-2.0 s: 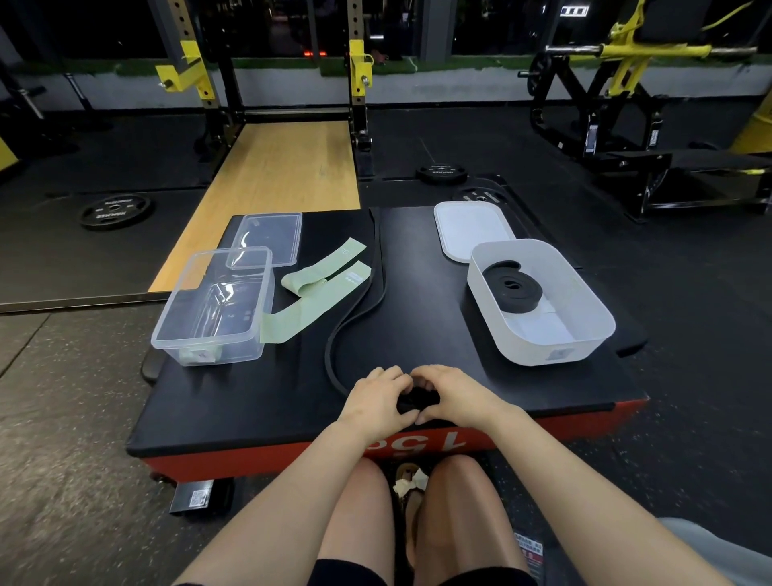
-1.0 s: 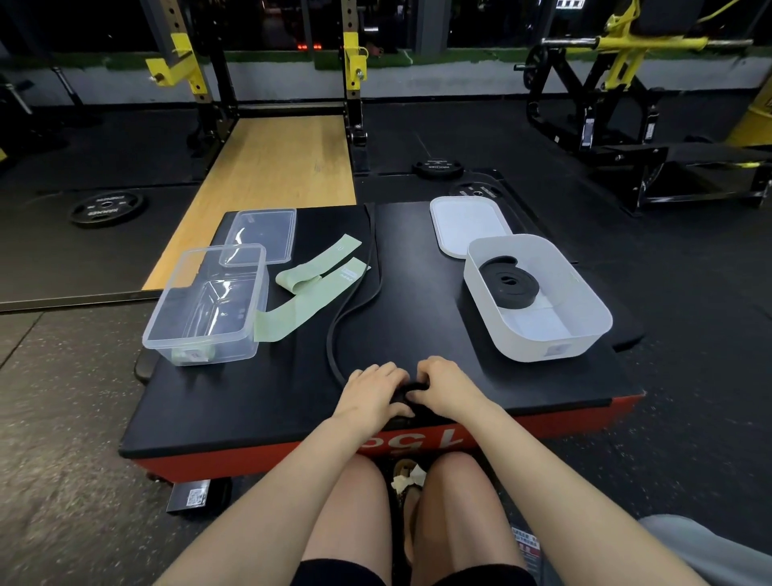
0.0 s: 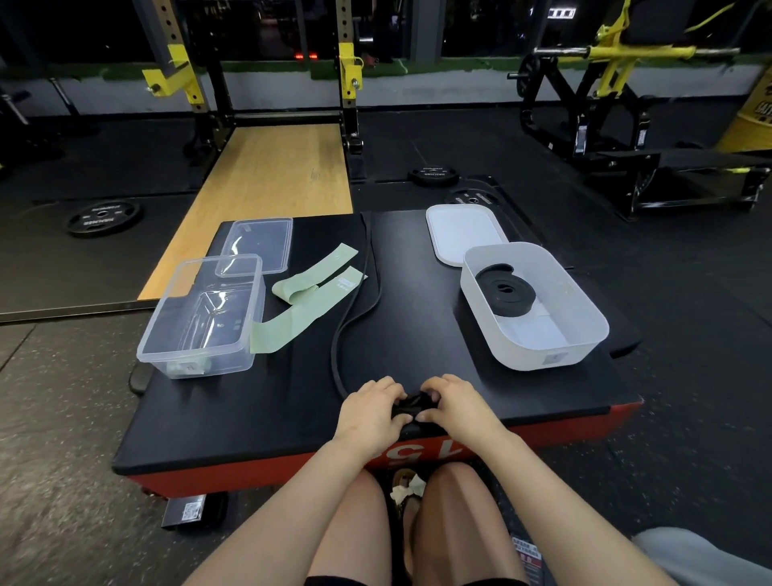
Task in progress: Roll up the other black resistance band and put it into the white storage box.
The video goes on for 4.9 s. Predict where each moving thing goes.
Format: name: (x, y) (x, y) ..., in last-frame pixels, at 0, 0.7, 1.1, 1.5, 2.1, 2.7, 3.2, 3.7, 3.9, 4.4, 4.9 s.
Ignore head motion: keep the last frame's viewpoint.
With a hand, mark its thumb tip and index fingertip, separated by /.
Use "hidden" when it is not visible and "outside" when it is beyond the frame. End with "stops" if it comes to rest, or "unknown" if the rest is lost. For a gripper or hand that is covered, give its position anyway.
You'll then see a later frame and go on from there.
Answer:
black resistance band: (414, 406) (409, 404) (415, 404) (412, 403) (408, 398) (411, 395) (411, 394) (408, 393) (397, 397) (397, 397) (397, 391)
left hand: (414, 406)/(408, 387) (416, 411)/(406, 391) (418, 406)/(406, 389) (408, 413)/(405, 392) (395, 403)/(407, 386) (407, 405)/(403, 391) (417, 404)/(403, 394) (415, 398)/(404, 402) (380, 382)/(381, 378) (381, 384)/(373, 371) (387, 391)/(380, 381)
right hand: (416, 414)/(417, 386) (410, 399)/(421, 391) (427, 411)/(417, 385) (421, 414)/(406, 389) (420, 410)/(395, 379) (402, 419)/(400, 374) (395, 426)/(396, 376) (394, 411)/(396, 376) (392, 407)/(395, 375) (393, 413)/(384, 380) (397, 415)/(400, 372)

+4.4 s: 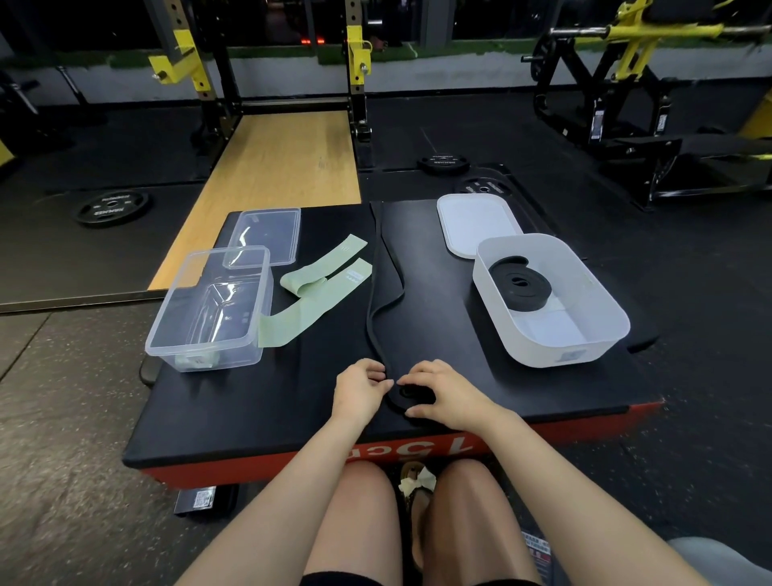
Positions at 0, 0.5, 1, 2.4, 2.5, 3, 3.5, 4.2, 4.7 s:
right hand: (404, 410)/(394, 376) (408, 412)/(411, 368) (385, 409)/(413, 381) (403, 417)/(413, 373) (390, 415)/(414, 373) (395, 405)/(402, 362) (417, 412)/(396, 363) (389, 404)/(417, 366) (392, 393)/(403, 354)

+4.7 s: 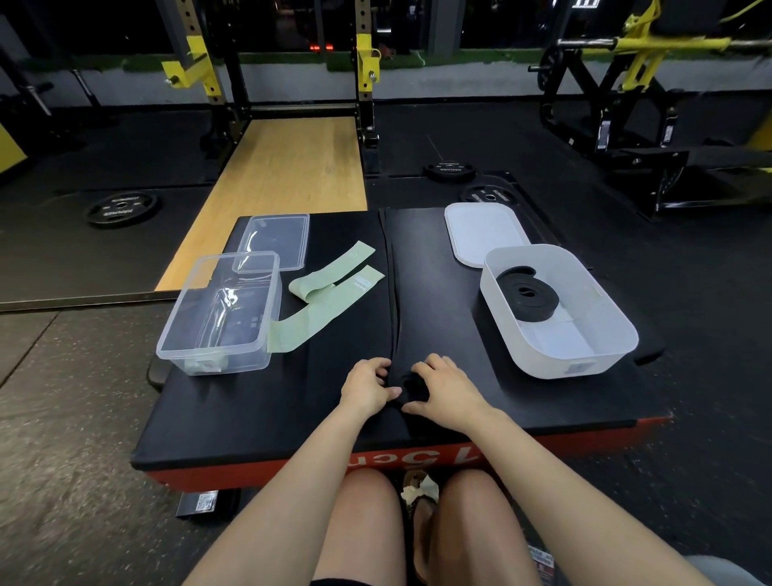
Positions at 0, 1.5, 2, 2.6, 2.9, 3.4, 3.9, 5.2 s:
left hand: (399, 391)/(389, 362) (392, 383)/(388, 372) stops
right hand: (399, 401)/(410, 362) (384, 405)/(409, 368) (399, 415)/(395, 363) (413, 412)/(409, 362) (379, 409)/(412, 373) (393, 406)/(399, 359) (408, 415)/(393, 360) (401, 413)/(395, 351)

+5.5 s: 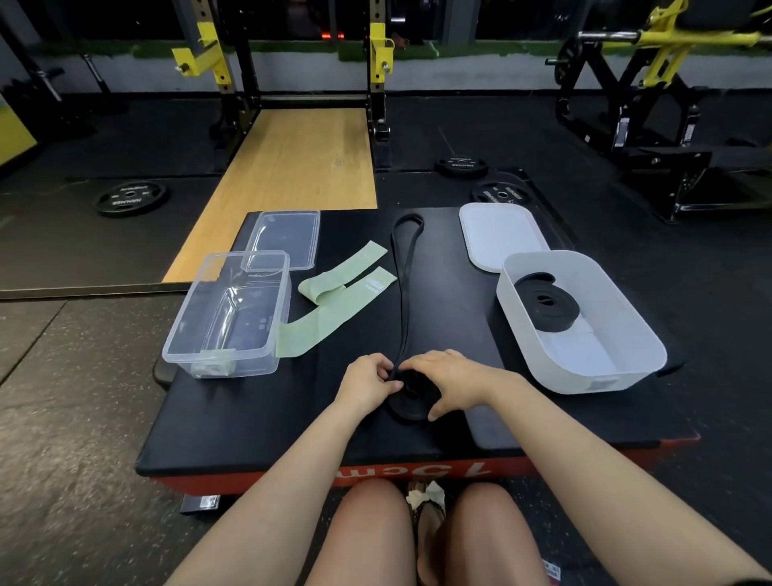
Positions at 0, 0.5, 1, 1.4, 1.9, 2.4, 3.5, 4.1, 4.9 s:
right hand: (426, 416)/(398, 362) (394, 417)/(423, 364) (401, 416)/(410, 362) (418, 425)/(397, 369) (416, 426)/(428, 368) (391, 412)/(422, 375) (385, 420)/(426, 370) (400, 419)/(412, 360) (415, 428)/(419, 352)

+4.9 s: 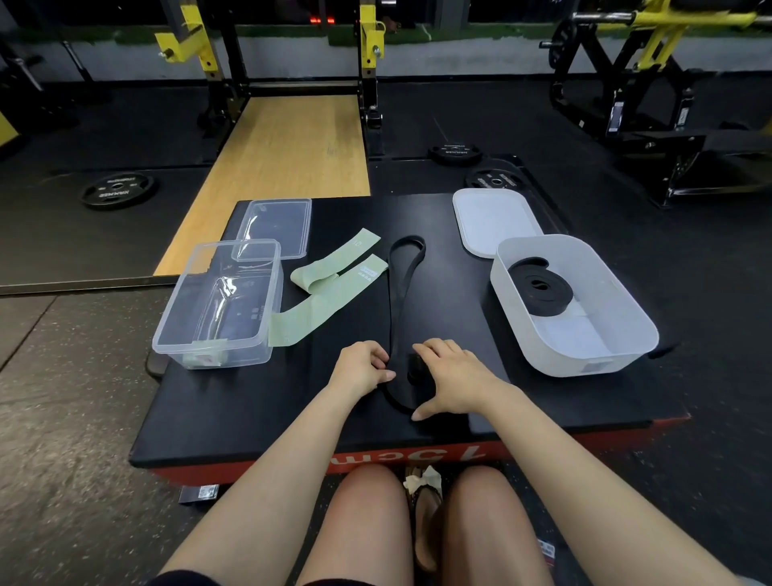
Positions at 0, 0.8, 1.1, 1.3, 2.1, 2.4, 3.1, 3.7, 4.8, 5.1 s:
right hand: (410, 414)/(413, 338) (395, 398)/(411, 344) (406, 407)/(404, 344) (416, 408)/(401, 345) (390, 392)/(425, 352) (396, 396)/(416, 344) (405, 403)/(416, 332) (395, 393)/(419, 339) (388, 395)/(431, 340) (395, 388)/(423, 339)

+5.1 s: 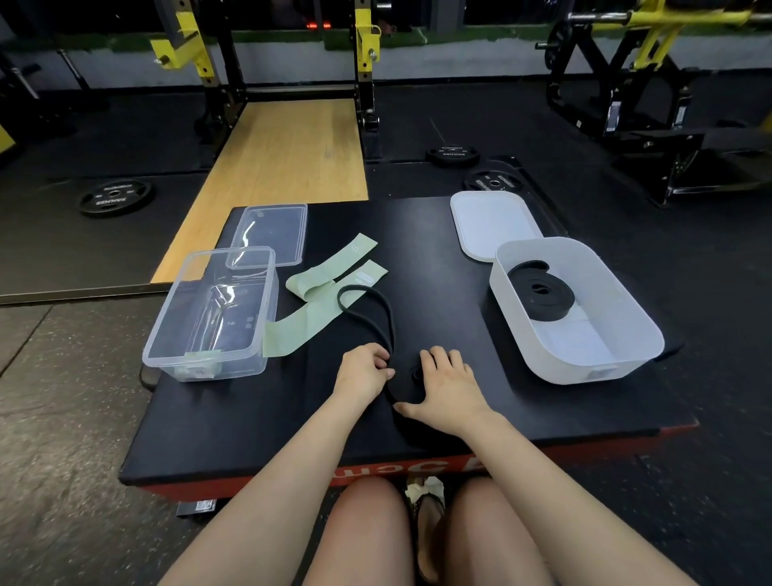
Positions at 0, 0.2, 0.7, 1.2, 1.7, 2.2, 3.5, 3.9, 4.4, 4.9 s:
black resistance band: (405, 377) (406, 375) (412, 375) (412, 373) (412, 369) (412, 376) (411, 379) (410, 375) (415, 376) (427, 378)
left hand: (390, 370)/(387, 354) (391, 365)/(388, 352) (395, 370)/(398, 347) (394, 368)/(395, 346) (399, 376)/(398, 344) (400, 369)/(400, 344) (398, 362)/(396, 341) (398, 361)/(397, 341) (401, 373)/(403, 339) (408, 380)/(405, 343)
right hand: (393, 399)/(421, 347) (397, 404)/(416, 342) (414, 413)/(405, 345) (389, 396)/(437, 349) (400, 398)/(421, 342) (410, 411)/(411, 342) (413, 413)/(408, 344) (383, 410)/(433, 356) (407, 411)/(421, 346) (424, 414)/(448, 342)

